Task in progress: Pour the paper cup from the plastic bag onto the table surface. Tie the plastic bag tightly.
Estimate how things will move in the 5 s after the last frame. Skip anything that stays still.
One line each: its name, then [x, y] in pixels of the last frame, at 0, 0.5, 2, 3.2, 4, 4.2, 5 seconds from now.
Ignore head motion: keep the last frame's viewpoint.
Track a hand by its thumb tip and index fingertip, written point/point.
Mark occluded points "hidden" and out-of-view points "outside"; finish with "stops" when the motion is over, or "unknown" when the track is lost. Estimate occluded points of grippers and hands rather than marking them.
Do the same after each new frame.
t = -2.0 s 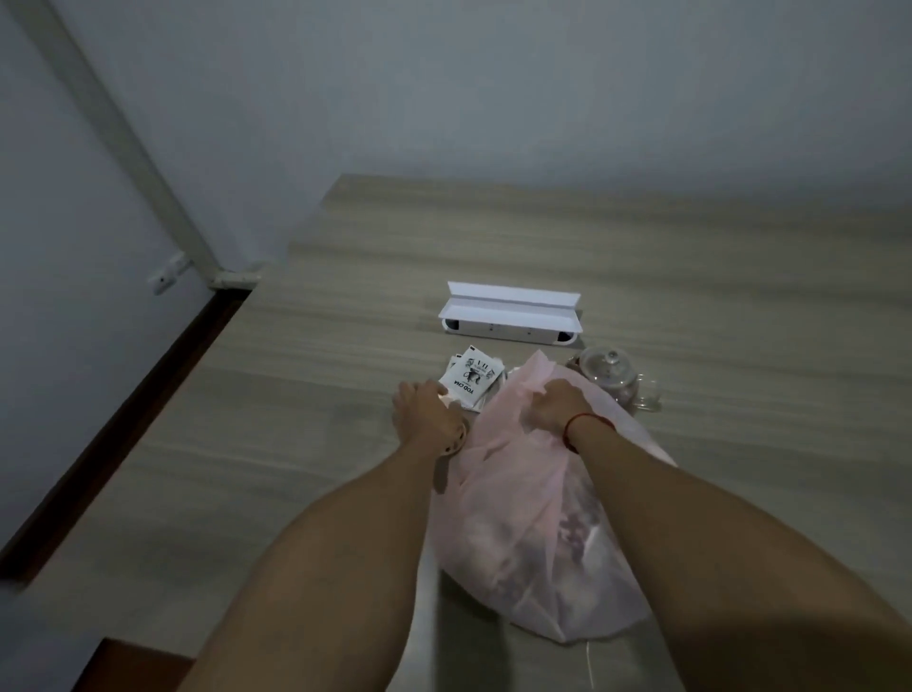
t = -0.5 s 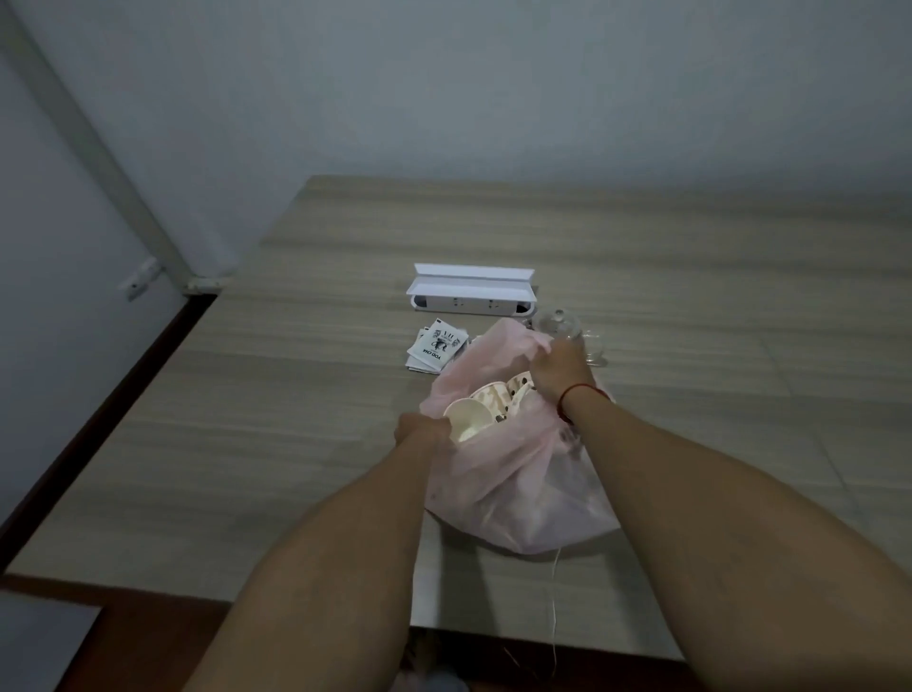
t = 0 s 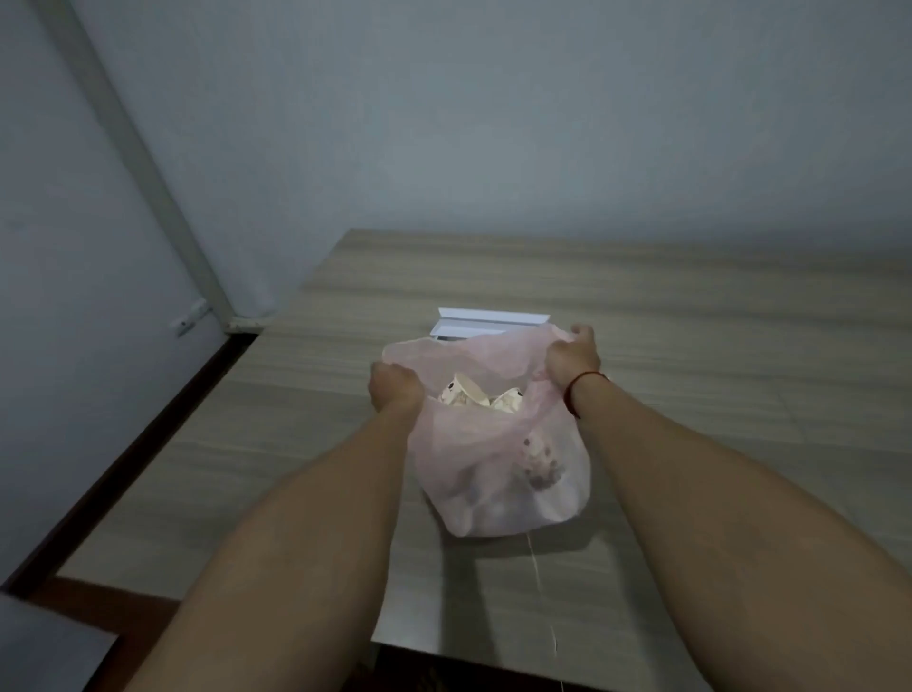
pink plastic bag of cups: [492, 435] [498, 421] [496, 449] [494, 443] [495, 473] [504, 471] [513, 471]
left hand: [389, 370]/[386, 373] [396, 369]/[378, 375] [360, 385]/[355, 392] [413, 374]/[414, 373] [435, 370]/[439, 364] [428, 392]/[427, 378] [466, 376]/[457, 390]
right hand: [562, 352]/[568, 331] [577, 361]/[570, 347] [621, 352]/[583, 376] [538, 378]/[542, 380] [526, 383]/[531, 404] [558, 368]/[536, 370] [537, 357]/[547, 363]

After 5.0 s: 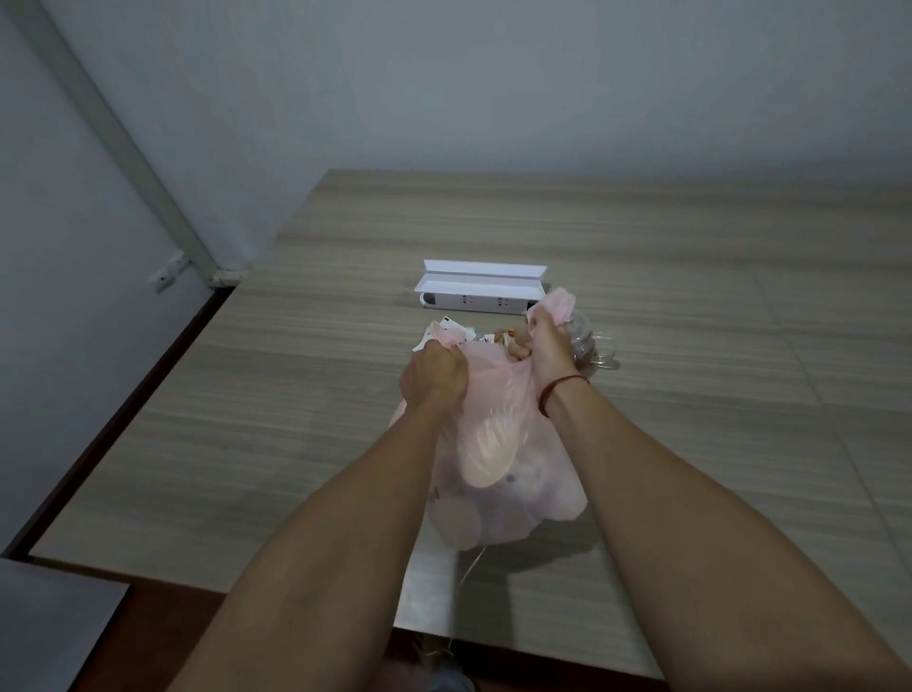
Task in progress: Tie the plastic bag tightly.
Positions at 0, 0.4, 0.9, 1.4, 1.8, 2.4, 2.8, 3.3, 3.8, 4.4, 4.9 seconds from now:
pink plastic bag of cups: [499, 449] [500, 458] [493, 457] [500, 471] [488, 470] [481, 468] [485, 475] [478, 476] [484, 459] stops
left hand: [447, 345]/[439, 359] [459, 332]/[481, 349] [470, 350]/[486, 351] [493, 374]/[491, 374] [482, 367]/[479, 361] [455, 353]/[479, 360] [482, 387]/[460, 366] [459, 370]/[469, 380] [430, 368]/[433, 366] [445, 347]/[430, 350] [446, 340]/[462, 357]
right hand: [528, 323]/[538, 331] [514, 337]/[493, 359] [501, 348]/[486, 347] [480, 354]/[474, 360] [472, 326]/[464, 363] [511, 329]/[486, 374] [494, 328]/[482, 374] [487, 325]/[472, 360] [518, 349]/[507, 353] [501, 315]/[477, 372] [472, 368]/[468, 389]

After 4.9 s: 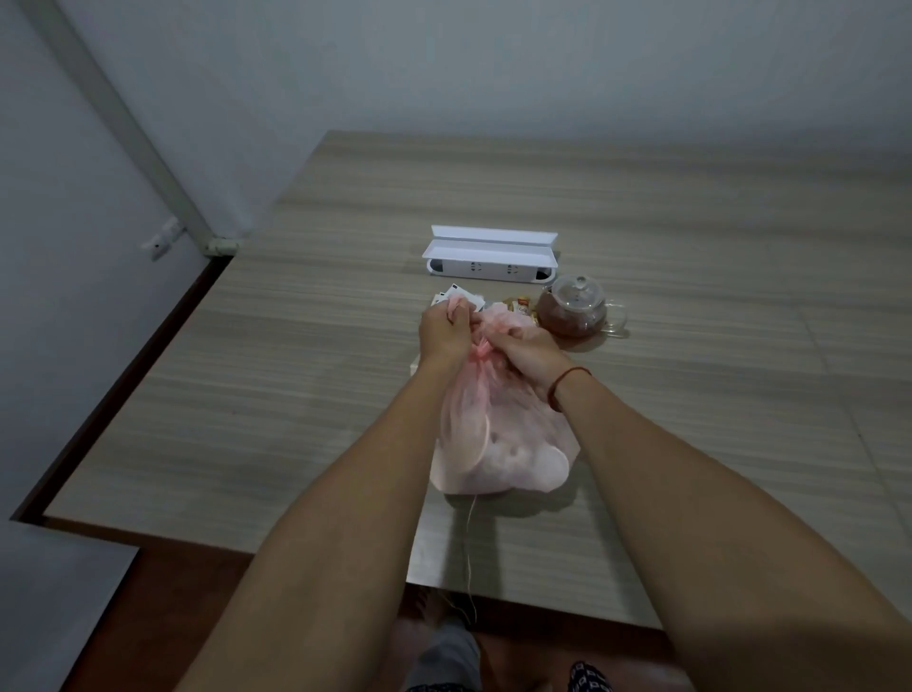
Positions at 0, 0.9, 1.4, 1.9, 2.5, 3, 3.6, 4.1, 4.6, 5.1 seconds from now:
pink plastic bag of cups: [499, 418] [507, 415] [515, 419] [514, 417] [516, 410] [515, 412] [510, 410] [503, 400] [484, 402] [127, 534]
left hand: [461, 304]/[477, 321] [471, 329]/[490, 328] [500, 338]/[492, 320] [485, 325]/[491, 337] [495, 349]/[500, 337] [477, 330]/[481, 319] [488, 343]/[484, 338] [466, 343]/[450, 344] [450, 375]/[418, 383] outside
right hand: [487, 332]/[485, 352] [491, 319]/[488, 330] [503, 311]/[498, 332] [503, 308]/[487, 339] [499, 312]/[493, 340] [490, 321]/[495, 356] [501, 321]/[510, 355] [538, 324]/[536, 371] [501, 396]/[534, 403] [34, 586]/[123, 537]

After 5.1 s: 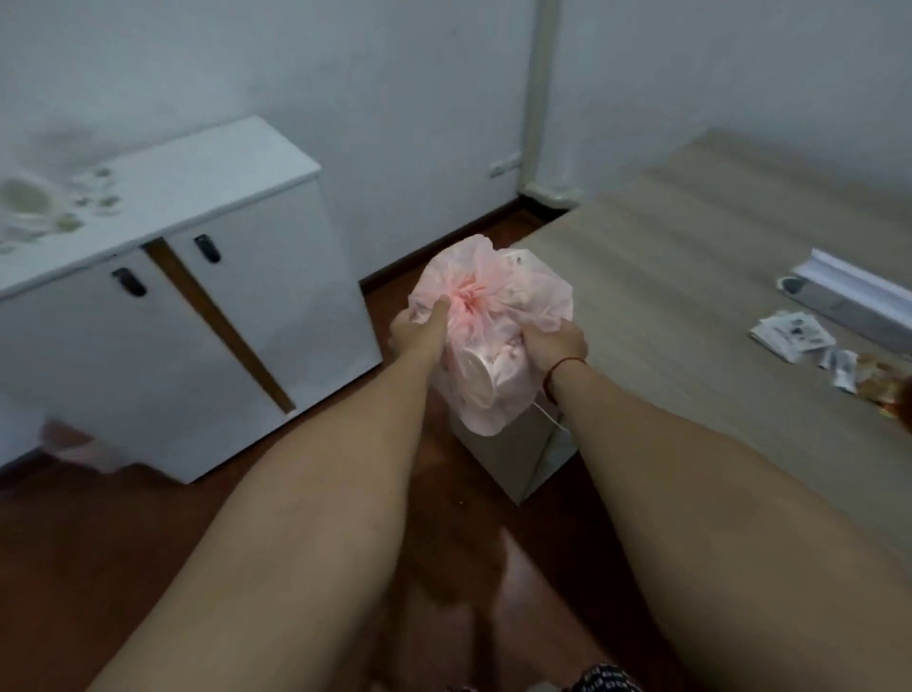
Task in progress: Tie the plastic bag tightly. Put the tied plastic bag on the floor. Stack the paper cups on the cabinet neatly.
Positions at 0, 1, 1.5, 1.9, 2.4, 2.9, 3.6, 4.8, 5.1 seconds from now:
pink plastic bag of cups: [487, 331] outside outside outside outside outside stops
clear plastic bag: [28, 197] [28, 197] [28, 197] [28, 197] [28, 197] [28, 197] [28, 197] [18, 172] [25, 170]
left hand: [448, 293]/[424, 305] outside unknown
right hand: [515, 313]/[535, 323] outside unknown

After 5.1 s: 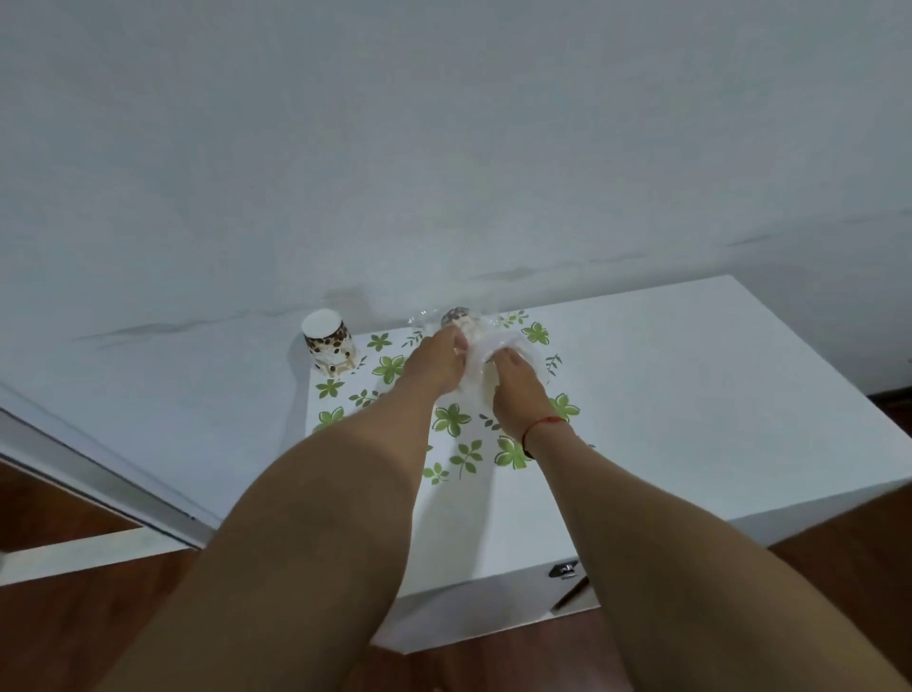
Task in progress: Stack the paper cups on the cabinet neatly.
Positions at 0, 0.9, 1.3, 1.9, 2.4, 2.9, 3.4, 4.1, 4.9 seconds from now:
clear plastic bag: [487, 347] [497, 342] [487, 345] [493, 342] [505, 332] [494, 337] stops
stack of patterned paper cups: [482, 354] [482, 354] [485, 356] [494, 382] [508, 398] [463, 448] [341, 344] [322, 326] [322, 325]
left hand: [462, 353]/[465, 351] [470, 341]/[478, 337] [467, 354]/[450, 366] [482, 375]/[468, 378] [495, 361]/[482, 387] [440, 450]/[446, 444] [298, 302]/[317, 322] [305, 310]/[301, 315] [428, 333]/[421, 354]
right hand: [508, 397]/[492, 362] [534, 368]/[512, 356] [518, 368]/[505, 359] [535, 381]/[520, 377] [514, 376]/[510, 385] [433, 470]/[465, 428] [322, 384]/[339, 311] [321, 348]/[336, 311] [479, 369]/[479, 395]

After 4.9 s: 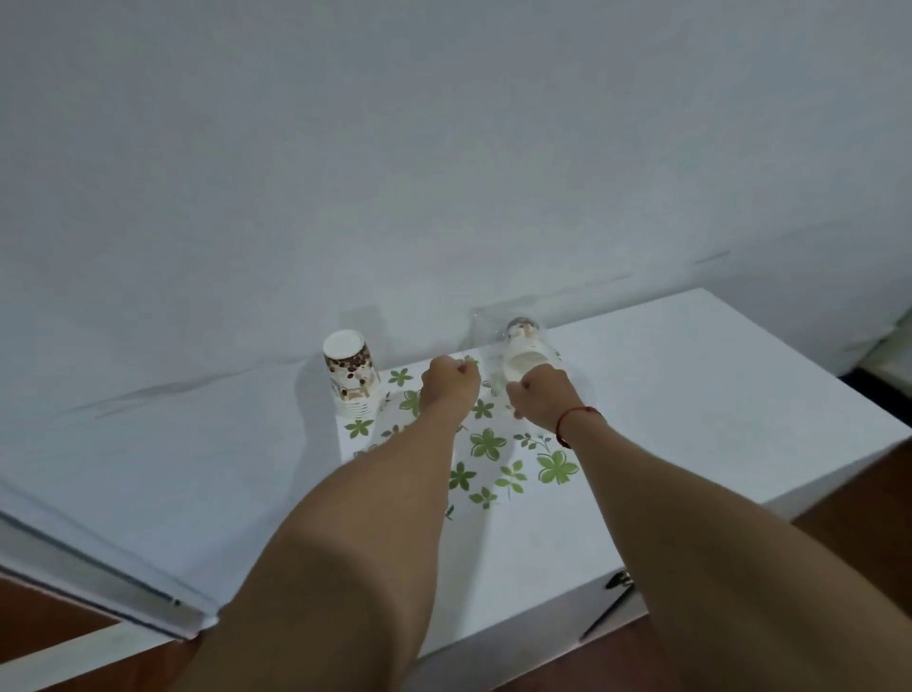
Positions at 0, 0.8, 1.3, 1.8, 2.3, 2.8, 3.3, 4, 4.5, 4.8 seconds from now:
clear plastic bag: [516, 350] [543, 319] [550, 322] [544, 322] [524, 329] [518, 355] [499, 348] [508, 342] [527, 360] [527, 360]
stack of patterned paper cups: [526, 347] [526, 347] [533, 317] [536, 327] [522, 346] [515, 373] [496, 373] [507, 382] [492, 424] [477, 447]
left hand: [464, 361]/[463, 381] [500, 317]/[496, 339] [504, 329]/[508, 350] [498, 348]/[496, 355] [502, 365]/[502, 368] [484, 352]/[475, 383] [455, 352]/[469, 383] [457, 360]/[446, 389] [474, 398]/[476, 403] [477, 390]/[475, 412]
right hand: [521, 390]/[527, 414] [553, 344]/[544, 331] [566, 342]/[559, 340] [560, 345]/[548, 341] [544, 354]/[537, 347] [542, 382]/[530, 380] [531, 371]/[514, 360] [529, 378]/[520, 361] [494, 387]/[511, 380] [466, 460]/[487, 393]

